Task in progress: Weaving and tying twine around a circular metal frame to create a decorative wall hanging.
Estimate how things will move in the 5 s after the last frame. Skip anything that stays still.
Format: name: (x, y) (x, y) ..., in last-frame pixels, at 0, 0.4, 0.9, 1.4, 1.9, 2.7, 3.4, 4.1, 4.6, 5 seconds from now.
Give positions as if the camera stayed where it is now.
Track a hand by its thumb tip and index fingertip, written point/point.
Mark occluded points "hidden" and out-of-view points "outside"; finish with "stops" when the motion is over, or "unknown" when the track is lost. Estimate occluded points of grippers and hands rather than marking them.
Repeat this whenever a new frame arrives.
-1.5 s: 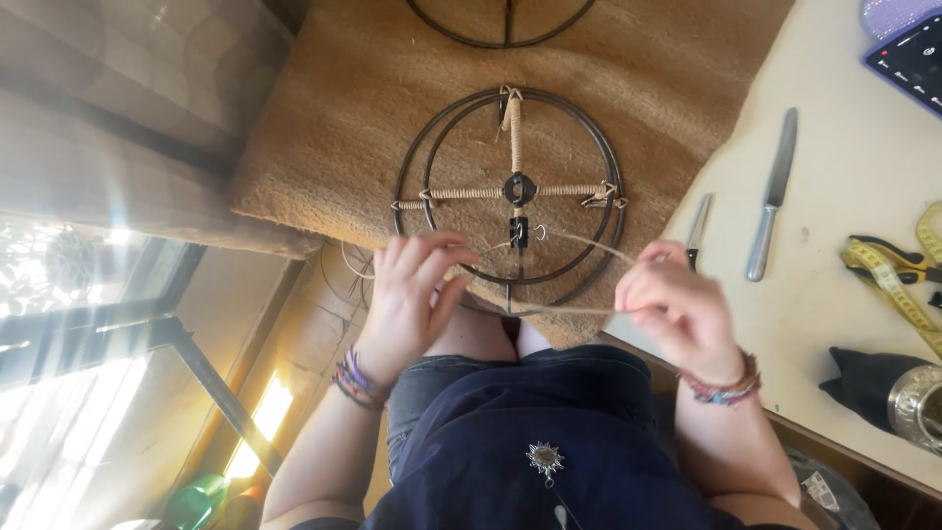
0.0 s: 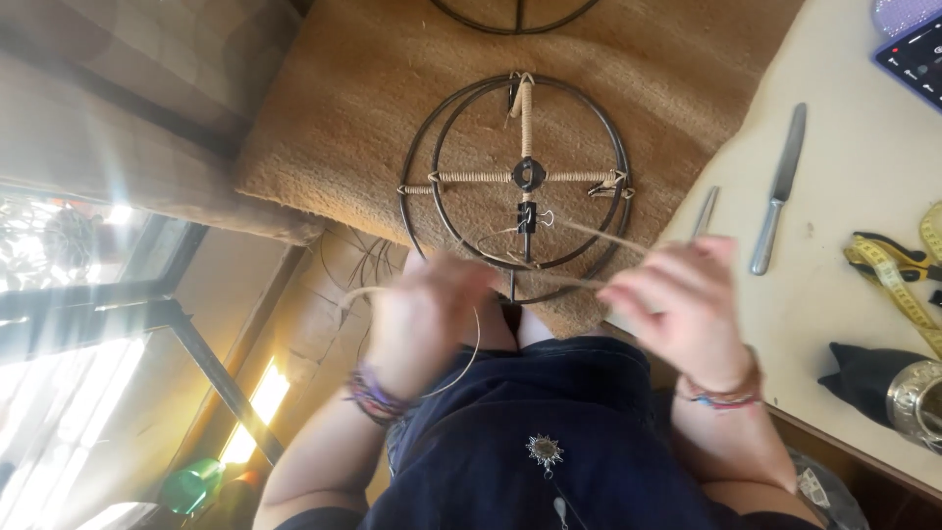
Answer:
beige twine strand: (552, 280) (552, 282) (539, 276) (507, 265) (520, 262) (526, 256) (550, 258) (538, 264) (552, 264) (550, 265)
left hand: (482, 282)/(490, 274) (472, 280)/(463, 276) (428, 262)/(419, 276) (447, 293)/(434, 260) (485, 266)/(480, 262) (487, 266)/(487, 253) (490, 250)/(487, 246) (573, 344)/(574, 268) (545, 335)/(544, 283) (544, 340)/(557, 322)
right hand: (603, 287)/(615, 291) (641, 292)/(647, 290) (657, 282)/(682, 293) (598, 274)/(597, 268) (556, 265)/(567, 256) (554, 244)/(556, 247) (664, 258)/(660, 283) (558, 310)/(582, 304) (577, 317)/(608, 315) (571, 322)/(594, 319)

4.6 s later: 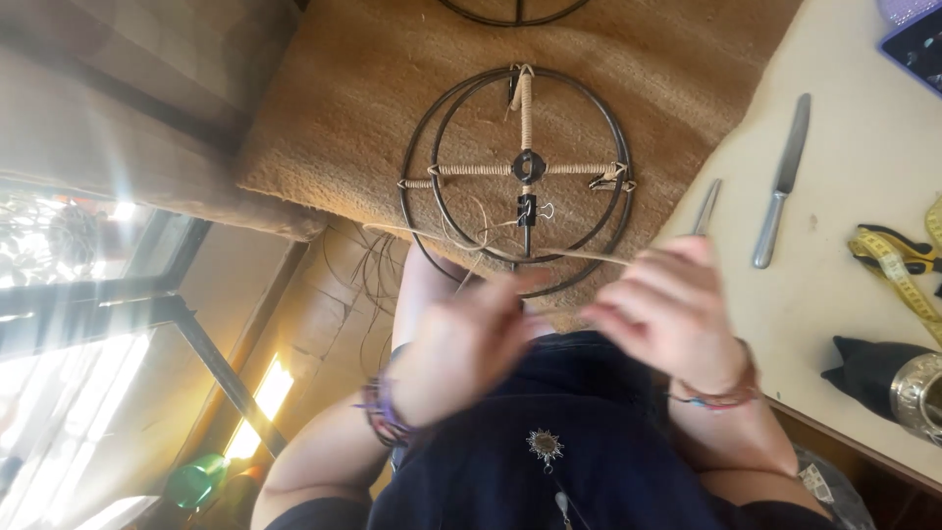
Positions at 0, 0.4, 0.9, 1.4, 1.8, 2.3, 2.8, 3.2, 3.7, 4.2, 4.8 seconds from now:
beige twine strand: (552, 256) (550, 257) (563, 251) (565, 234) (585, 214) (519, 291) (520, 266) (556, 268) (561, 254) (579, 222) (548, 268)
left hand: (545, 327)/(544, 275) (544, 332)/(557, 314) (525, 308)/(508, 308) (563, 338)/(564, 309) (555, 342)/(545, 328) (518, 270)/(511, 269) (526, 277)/(512, 271) (480, 274)/(501, 235) (521, 299)/(538, 269) (575, 345)/(579, 302) (424, 261)/(420, 269)
right hand: (577, 309)/(608, 307) (571, 314)/(594, 312) (590, 300)/(612, 306) (548, 322)/(577, 320) (545, 316)/(573, 316) (548, 292)/(546, 268) (521, 278)/(537, 276) (615, 275)/(627, 280) (555, 309)/(584, 307) (544, 315)/(576, 320) (666, 273)/(686, 289)

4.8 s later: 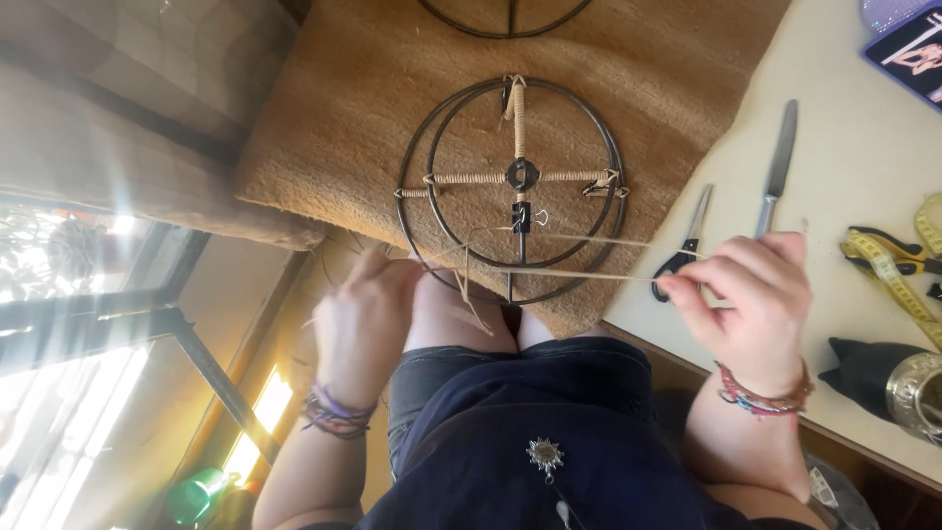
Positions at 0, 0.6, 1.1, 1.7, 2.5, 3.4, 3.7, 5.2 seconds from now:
beige twine strand: (545, 272) (579, 216) (544, 291) (475, 296) (475, 262) (500, 242) (502, 242) (540, 238)
black binder clip: (521, 218) (521, 218) (521, 218) (521, 218) (530, 214) (657, 155) (658, 164) (658, 164)
left hand: (423, 267)/(419, 275) (562, 349)/(575, 296) (467, 293)/(482, 292) (372, 236)/(352, 201) (481, 237)/(476, 246) (500, 254)/(502, 239) (513, 255)/(509, 234) (555, 247)/(528, 255)
right hand: (661, 274)/(681, 290) (556, 315)/(592, 316) (610, 295)/(633, 302) (577, 240)/(578, 250) (546, 205)/(555, 225) (663, 162)/(685, 154) (590, 231)/(589, 231) (544, 259)/(539, 260)

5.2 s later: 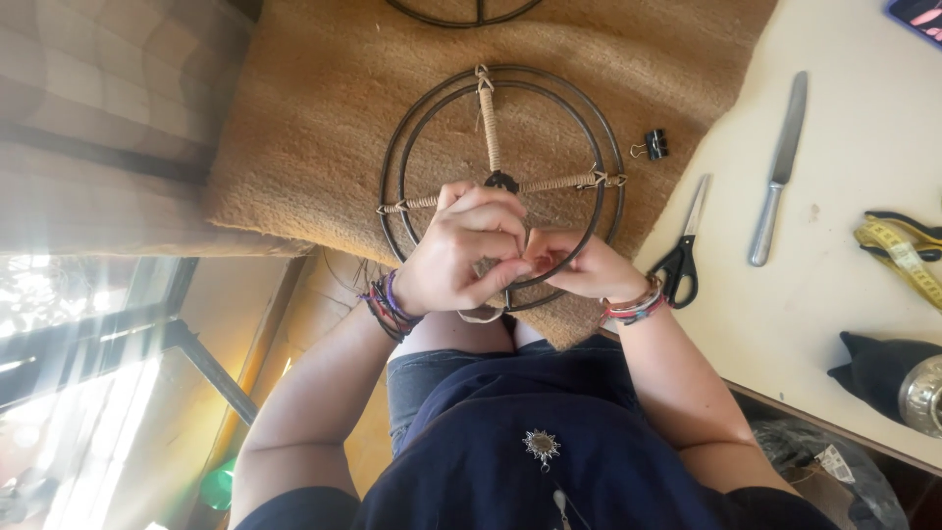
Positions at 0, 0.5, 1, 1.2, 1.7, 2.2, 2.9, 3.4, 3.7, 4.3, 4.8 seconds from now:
beige twine strand: (521, 253) (521, 265) (573, 285) (549, 315) (566, 309) (525, 290) (560, 273) (544, 269) (540, 268) (533, 255) (539, 252)
circular metal frame with wrapped spokes: (502, 185) (493, 193) (493, 193) (493, 193) (493, 193) (493, 193) (493, 193) (493, 193) (516, 197) (506, 200) (467, 187)
left hand: (533, 268)/(506, 275) (505, 271)/(470, 291) (477, 277)/(443, 287) (466, 280)/(444, 287) (443, 306)/(405, 309) (462, 252)/(458, 252) (462, 255)/(438, 259) (466, 237)/(445, 247) (497, 235)/(476, 245) (486, 242)/(464, 253) (464, 255)/(445, 256)
right hand: (529, 270)/(526, 270) (580, 263)/(590, 239) (717, 263)/(749, 321) (635, 322)/(637, 287) (675, 283)/(677, 328) (538, 290)/(547, 304) (689, 255)/(694, 253) (615, 256)/(631, 228) (568, 261)/(576, 257) (575, 244)/(574, 248) (635, 249)/(649, 211)

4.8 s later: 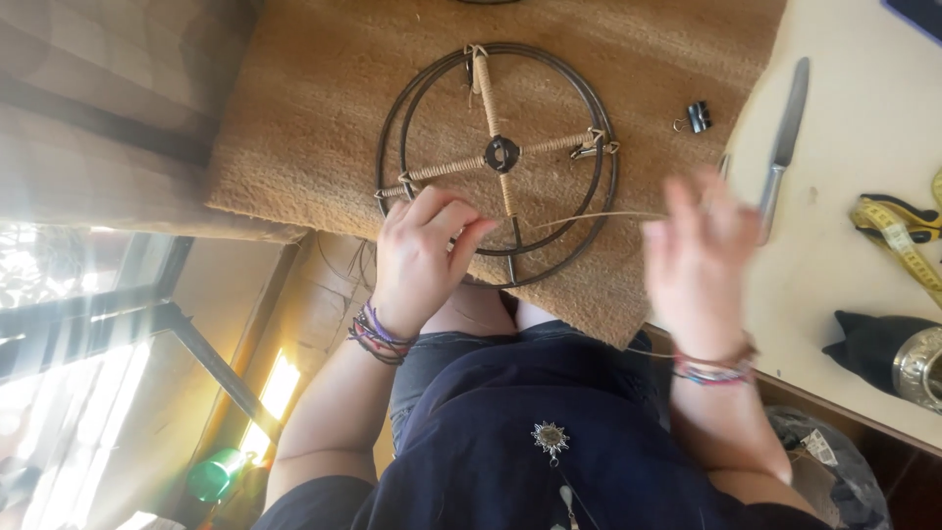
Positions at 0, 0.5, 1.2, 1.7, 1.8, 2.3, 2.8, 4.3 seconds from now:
beige twine strand: (567, 219) (541, 221) (523, 158) (542, 172) (542, 174) (500, 221) (503, 224) (491, 269)
left hand: (495, 221)/(475, 223) (470, 216)/(461, 223) (448, 226)/(469, 230) (479, 223)/(486, 227) (479, 226)/(485, 231) (458, 209)/(453, 226) (482, 231)/(477, 240) (467, 222)/(456, 248)
right hand: (655, 221)/(670, 183) (582, 237)/(600, 173) (579, 198)/(552, 189) (509, 215)/(496, 210) (503, 221)/(495, 220) (490, 237)/(481, 235) (502, 229)/(501, 234) (558, 199)/(541, 208)

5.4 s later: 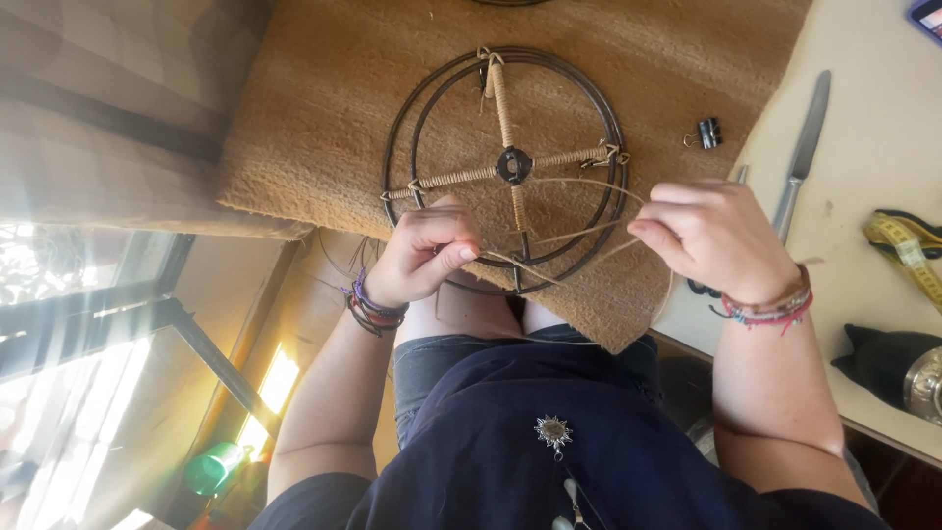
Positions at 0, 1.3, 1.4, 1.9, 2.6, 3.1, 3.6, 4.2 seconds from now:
beige twine strand: (567, 243) (535, 263) (530, 255) (552, 180) (538, 179) (532, 191) (528, 199) (536, 186)
left hand: (474, 247)/(472, 261) (510, 243)/(503, 234) (508, 241)/(501, 232) (493, 209)/(501, 217) (540, 226)/(545, 212) (544, 220)/(535, 229) (487, 237)/(483, 240) (423, 140)/(471, 139)
right hand: (633, 219)/(652, 235) (570, 315)/(562, 330) (553, 267)/(530, 237) (513, 235)/(511, 240) (554, 228)/(541, 225) (556, 225)/(566, 192) (537, 271)/(502, 233) (520, 240)/(518, 253)

